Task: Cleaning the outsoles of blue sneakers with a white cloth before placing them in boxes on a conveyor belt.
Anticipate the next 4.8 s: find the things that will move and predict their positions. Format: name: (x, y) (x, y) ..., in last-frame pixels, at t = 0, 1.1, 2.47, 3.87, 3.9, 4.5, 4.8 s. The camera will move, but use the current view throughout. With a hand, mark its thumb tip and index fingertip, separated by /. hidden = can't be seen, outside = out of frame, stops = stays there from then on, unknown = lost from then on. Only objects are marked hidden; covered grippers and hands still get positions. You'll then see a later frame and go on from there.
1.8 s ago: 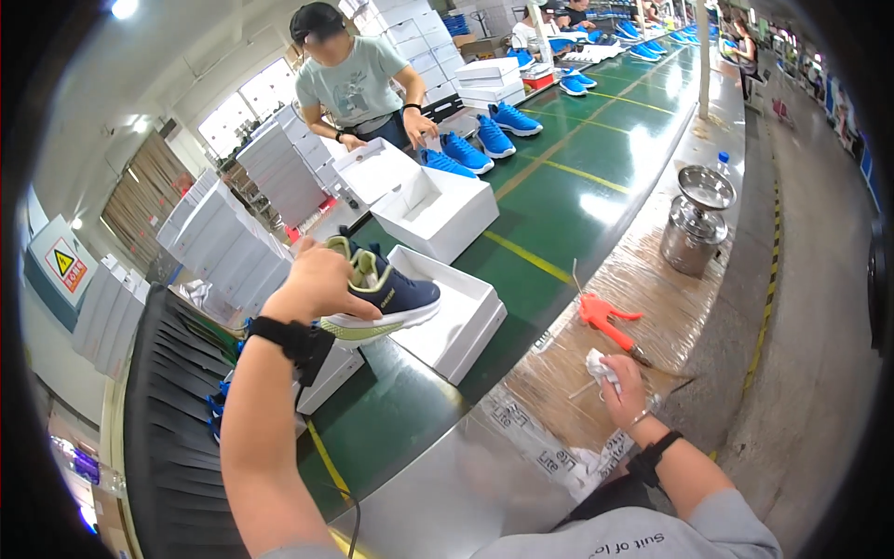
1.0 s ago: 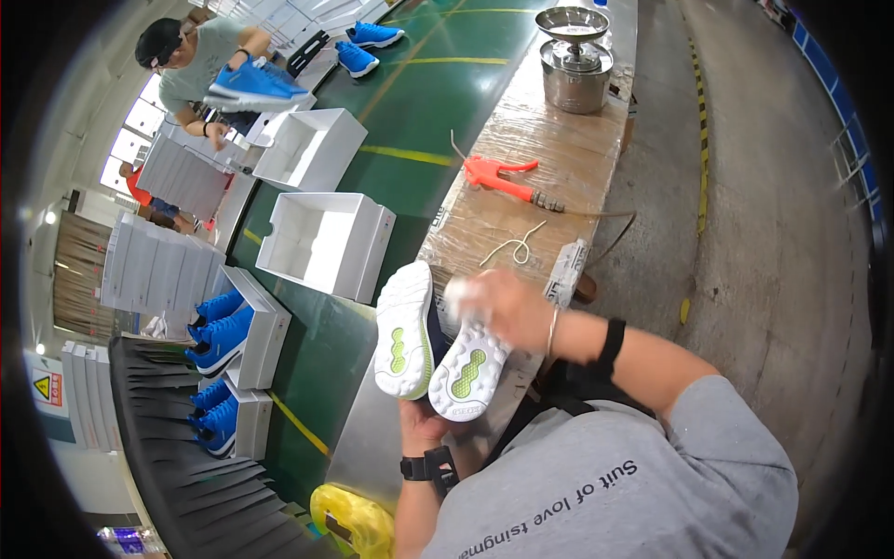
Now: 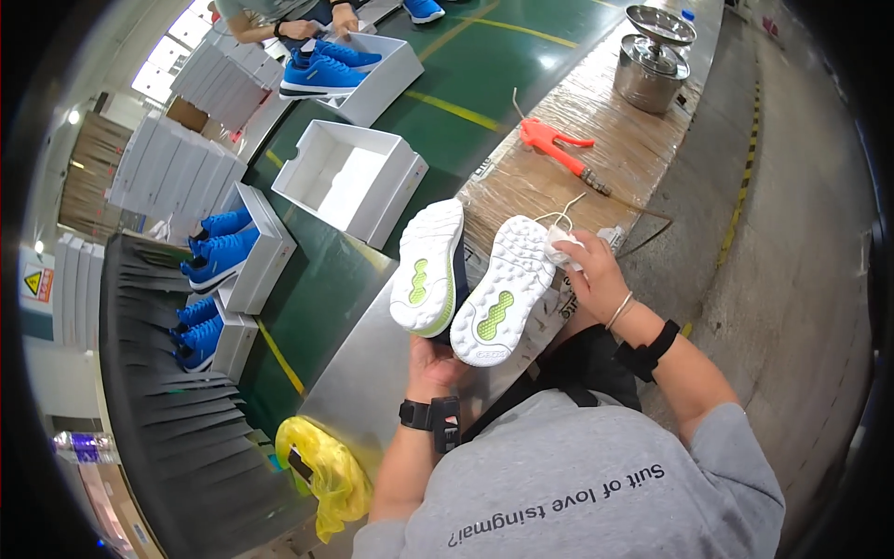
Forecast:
pair of navy and lime sneakers: (468, 282) (462, 286) (492, 265) (271, 213) (280, 211) (301, 209) (256, 189)
white cloth: (564, 249) (501, 333) (410, 315) (555, 229) (554, 228) (540, 214) (569, 192)
open white shoebox: (351, 180) (351, 180) (351, 180) (351, 180) (351, 180) (297, 199) (266, 182)
left hand: (422, 302)/(450, 295) (419, 310)/(442, 304) (450, 326)/(463, 305) (286, 242)/(259, 228) (290, 244)/(265, 227) (353, 259)/(358, 212) (311, 237)/(304, 198)
right hand: (575, 270)/(559, 246) (520, 356)/(491, 348) (447, 317)/(409, 315) (564, 248)/(554, 223) (563, 247)/(554, 222) (546, 227)/(541, 203) (572, 205)/(571, 182)

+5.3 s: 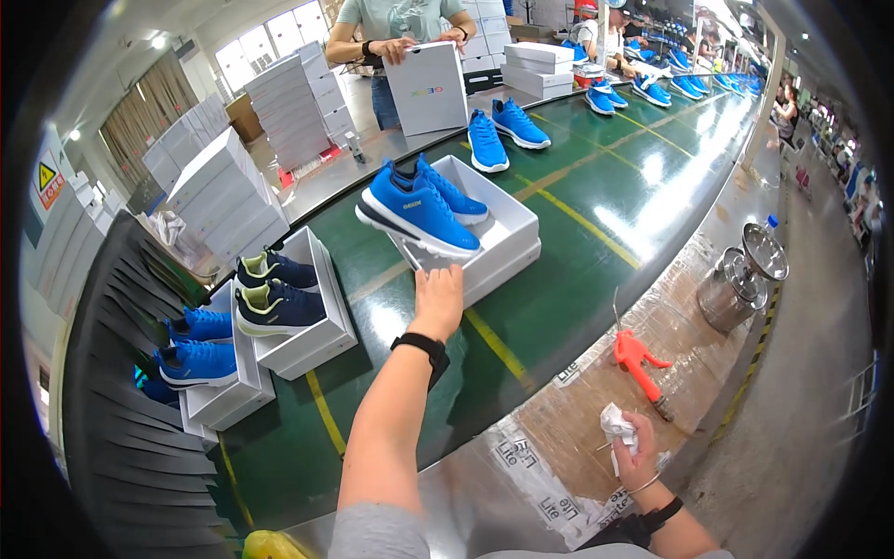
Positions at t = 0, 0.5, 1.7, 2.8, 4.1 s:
pair of bright blue sneakers: (422, 207) (434, 283) outside (475, 550) outside
white cloth: (617, 425) (623, 431) (657, 480) (550, 550) (409, 500)
open white shoebox: (468, 238) (381, 364) stops
left hand: (452, 290)/(453, 274) (402, 270)/(405, 240) (464, 553)/(480, 522) (451, 537)/(487, 518) (466, 557)/(492, 542)
right hand: (617, 443)/(627, 418) (621, 446)/(631, 423) (653, 496)/(664, 464) outside (442, 513)/(407, 511)

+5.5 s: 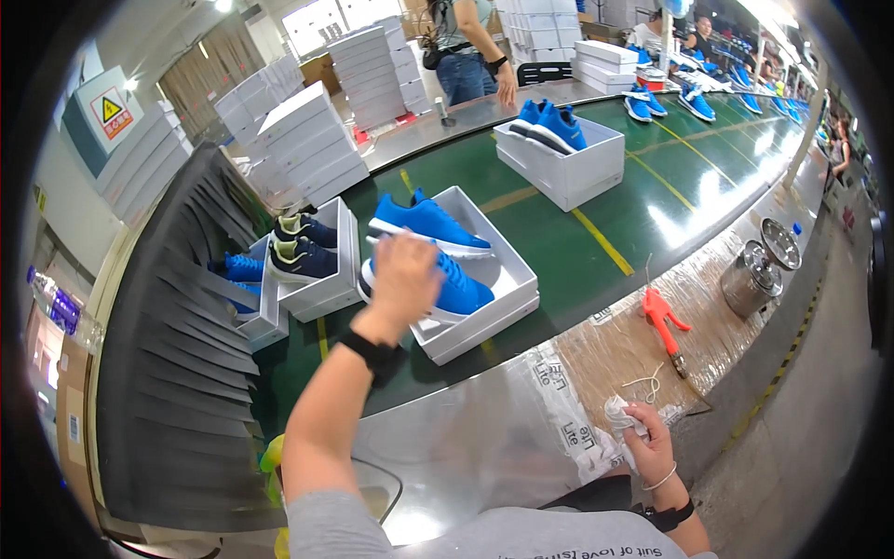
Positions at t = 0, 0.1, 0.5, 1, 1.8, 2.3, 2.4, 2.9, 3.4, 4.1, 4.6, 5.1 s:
pair of bright blue sneakers: (430, 256) (423, 252) (394, 230) (365, 262) stops
white cloth: (622, 415) (613, 413) (609, 413) (601, 405) (599, 402) (596, 403) (596, 403) (594, 402) (598, 406) stops
open white shoebox: (468, 282) (468, 282) (424, 245) (401, 293) stops
left hand: (439, 278)/(438, 253) (461, 344)/(473, 306) (411, 308)/(434, 286) (505, 434)/(496, 396) (489, 496)/(471, 465) (475, 503)/(455, 469) (474, 501)/(454, 467) unknown
right hand: (626, 434)/(625, 414) (617, 431)/(615, 410) (615, 431)/(612, 413) (604, 420)/(609, 395) (601, 412)/(607, 390) (588, 420)/(598, 397) (589, 422)/(598, 396) (587, 421)/(595, 395) (597, 425)/(614, 396) (602, 427)/(616, 397) (619, 416)/(633, 392) (650, 378)/(649, 374)

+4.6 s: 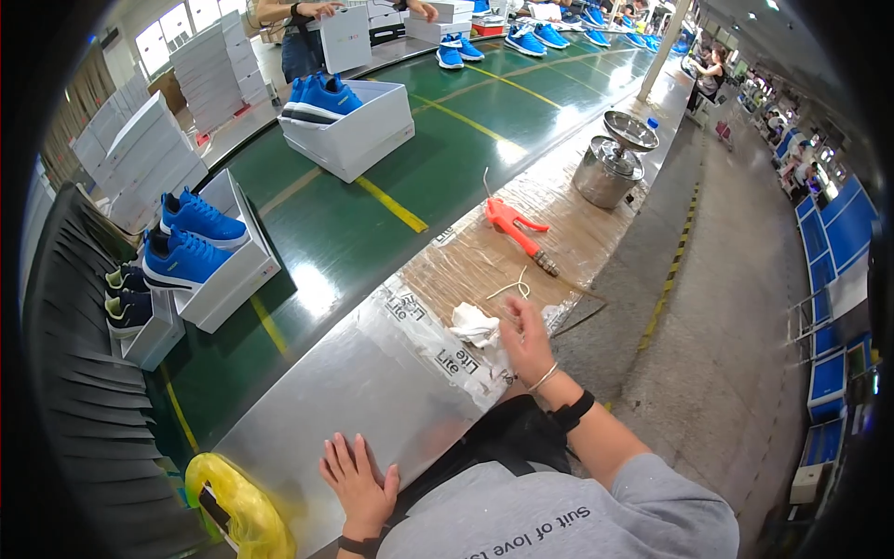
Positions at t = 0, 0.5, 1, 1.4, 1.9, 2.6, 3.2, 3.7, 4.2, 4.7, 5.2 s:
piece of white string: (514, 286) (506, 284) (310, 303) (310, 303) (310, 303) (310, 303) (310, 303) (305, 306) (310, 307) (305, 208) (427, 73)
left hand: (393, 471)/(358, 439) (392, 467)/(357, 436) (401, 461)/(366, 432) (400, 461)/(366, 430) (400, 458)/(366, 428) (395, 459)/(363, 427) (398, 456)/(364, 425) (291, 324)/(288, 329) (301, 309)/(288, 314) (296, 218)/(284, 222) (407, 58)/(388, 54)
right hand: (497, 331)/(504, 302) (523, 288)/(521, 285) (436, 299)/(428, 276) (483, 336)/(481, 304) (486, 333)/(489, 304) (482, 335)/(489, 300) (488, 335)/(489, 302) (490, 336)/(491, 303) (488, 338)/(489, 303) (487, 335)/(488, 302) (478, 335)/(482, 305)

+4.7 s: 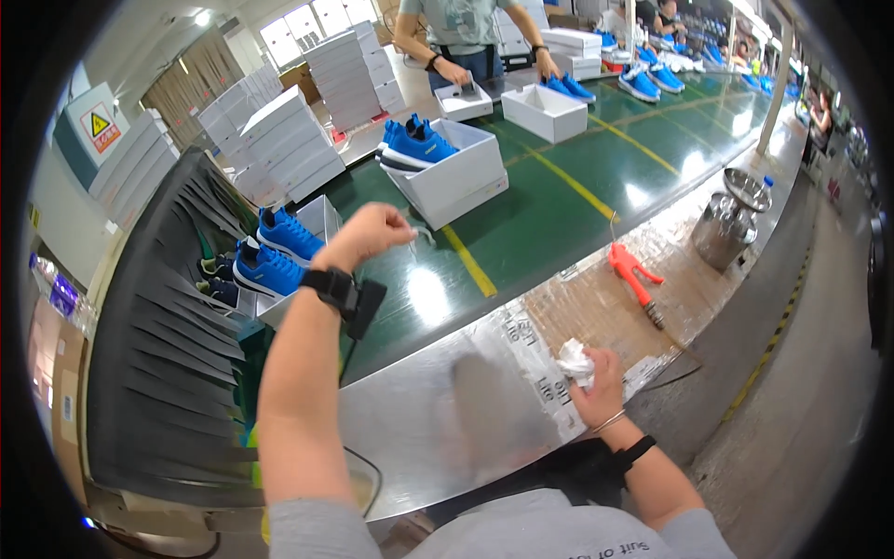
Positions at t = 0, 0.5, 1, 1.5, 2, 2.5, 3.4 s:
piece of white string: (423, 235) (553, 118) (591, 99) (604, 128) (688, 153) (682, 159) (697, 123)
left hand: (413, 239)/(401, 240) (530, 101)/(511, 95) (604, 31)/(609, 24) (609, 61)/(622, 55) (690, 79)/(685, 71) (695, 100)/(672, 86) (708, 82)/(694, 72)

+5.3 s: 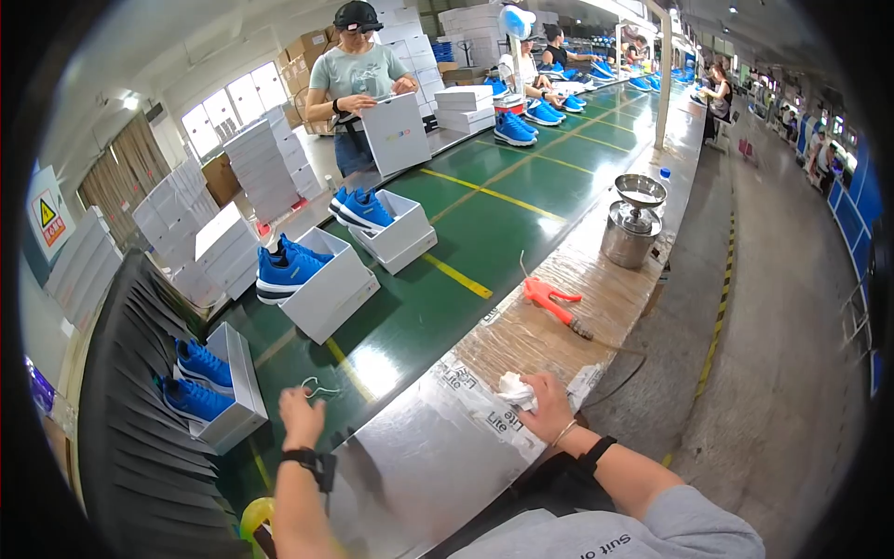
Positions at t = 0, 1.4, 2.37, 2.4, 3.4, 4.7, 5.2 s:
pair of bright blue sneakers: (291, 268) (278, 277) (259, 272) (252, 271) (437, 409) (454, 350) (450, 413)
white cloth: (517, 390) (523, 383) (522, 388) (522, 388) (628, 199) (624, 268) (483, 366)
piece of white string: (319, 389) (301, 399) stops
left hand: (321, 405)/(309, 394) (257, 298)/(247, 281) (224, 291)/(223, 286) (216, 291)/(215, 285) (403, 455)/(383, 438) (396, 375)/(413, 372) (404, 437)/(431, 432)
right hand: (524, 409)/(525, 381) (527, 404)/(529, 374) (524, 409)/(526, 379) (525, 408)/(528, 378) (640, 209)/(631, 191) (629, 256)/(618, 246) (496, 385)/(474, 374)

